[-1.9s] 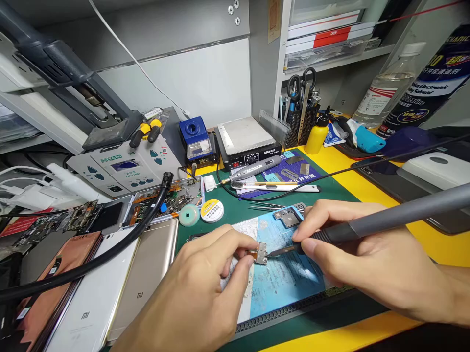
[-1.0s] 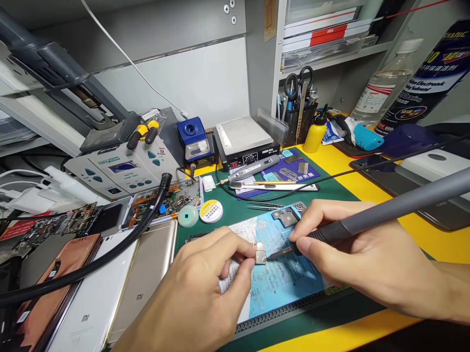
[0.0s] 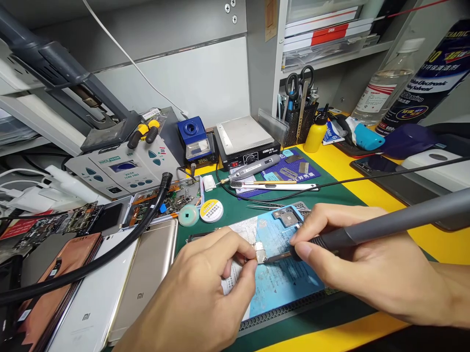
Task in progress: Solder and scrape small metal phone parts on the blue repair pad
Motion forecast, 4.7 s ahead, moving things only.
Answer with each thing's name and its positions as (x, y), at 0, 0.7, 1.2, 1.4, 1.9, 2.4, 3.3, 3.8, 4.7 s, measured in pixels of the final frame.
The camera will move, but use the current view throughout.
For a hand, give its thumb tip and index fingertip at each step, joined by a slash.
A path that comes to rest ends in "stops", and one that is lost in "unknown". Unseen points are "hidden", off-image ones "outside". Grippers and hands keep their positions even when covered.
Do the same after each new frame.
grey soldering iron: (373, 228) (374, 229) (373, 227) (372, 227) (370, 203) (368, 196) (370, 200) (373, 204) (366, 218)
left hand: (245, 259)/(252, 267) (245, 263)/(252, 269) (246, 263)/(253, 269) (246, 263)/(251, 269) (245, 264)/(253, 252) (250, 264)/(255, 253) (249, 261)/(256, 247) (246, 260)/(253, 256) (247, 257)/(259, 251)
right hand: (296, 242)/(305, 260) (298, 240)/(308, 258) (297, 240)/(308, 258) (296, 240)/(308, 257) (296, 233)/(314, 243) (296, 224)/(314, 240) (297, 225)/(314, 242) (292, 233)/(307, 241) (291, 244)/(295, 243)

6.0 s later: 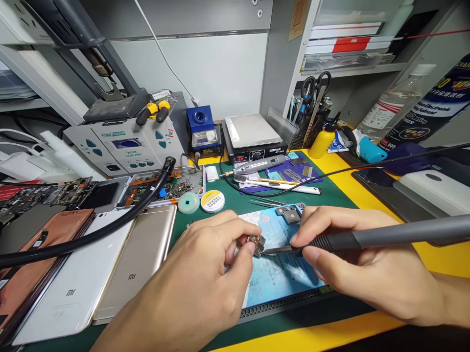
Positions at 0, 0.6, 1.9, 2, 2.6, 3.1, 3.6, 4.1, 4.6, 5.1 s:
grey soldering iron: (375, 238) (376, 234) (376, 231) (376, 230) (377, 230) (377, 233) (378, 234) (379, 234) stops
left hand: (254, 244)/(264, 247) (252, 243)/(263, 244) (253, 242)/(265, 240) (252, 243)/(266, 241) (252, 244)/(265, 244) (251, 242)/(263, 242) (251, 242)/(265, 239) (253, 243)/(259, 233) (251, 243)/(263, 242) (252, 243)/(263, 242)

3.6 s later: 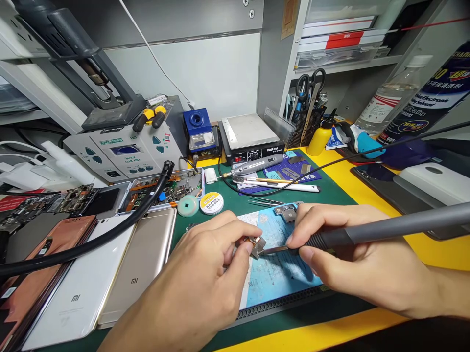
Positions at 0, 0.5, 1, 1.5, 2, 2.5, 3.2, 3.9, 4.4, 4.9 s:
grey soldering iron: (373, 232) (374, 231) (374, 227) (374, 228) (375, 228) (375, 229) (374, 230) (367, 207) (364, 212) (365, 212)
left hand: (249, 243)/(263, 239) (251, 243)/(257, 234) (250, 244)/(261, 242) (250, 243)/(261, 242) (252, 243)/(262, 242) (249, 246)/(260, 245) (252, 244)/(259, 238) (244, 242)/(252, 243) (246, 244)/(253, 245) (250, 244)/(254, 240)
right hand: (298, 250)/(289, 254) (301, 252)/(291, 255) (297, 247)/(290, 249) (297, 247)/(290, 249) (298, 248)/(290, 251) (297, 250)/(291, 254) (299, 250)/(291, 252) (302, 237)/(303, 233) (303, 240)/(303, 239) (299, 242)/(300, 241)

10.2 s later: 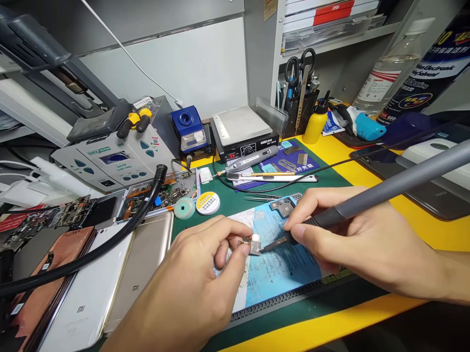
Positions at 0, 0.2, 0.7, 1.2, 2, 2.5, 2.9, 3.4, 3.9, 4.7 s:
grey soldering iron: (367, 198) (367, 197) (367, 184) (363, 200) (364, 204) (369, 215) (371, 216) (393, 205) (394, 203) (394, 199)
left hand: (248, 244)/(251, 242) (247, 243)/(250, 241) (244, 246)/(257, 239) (244, 246)/(259, 241) (245, 243)/(259, 236) (246, 241)/(262, 231) (245, 241)/(262, 231) (244, 239)/(262, 235) stops
right hand: (296, 242)/(296, 241) (293, 242)/(295, 241) (287, 210)/(294, 227) (285, 224)/(290, 236) (284, 229)/(291, 236) (291, 235)/(293, 241) (291, 237)/(289, 244) (290, 240)/(287, 243) (290, 244)/(285, 242) (288, 240)/(285, 239)

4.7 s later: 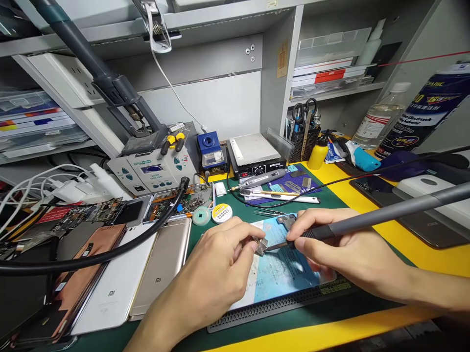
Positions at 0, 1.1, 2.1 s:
grey soldering iron: (371, 217) (380, 198) (345, 178)
small metal phone part with orange flex cable: (261, 246) (261, 248) (262, 268)
left hand: (256, 242)/(268, 242) (256, 244)/(266, 245) (263, 276)/(258, 268)
right hand: (292, 246)/(289, 246) (298, 228)/(302, 237) (294, 190)/(297, 200)

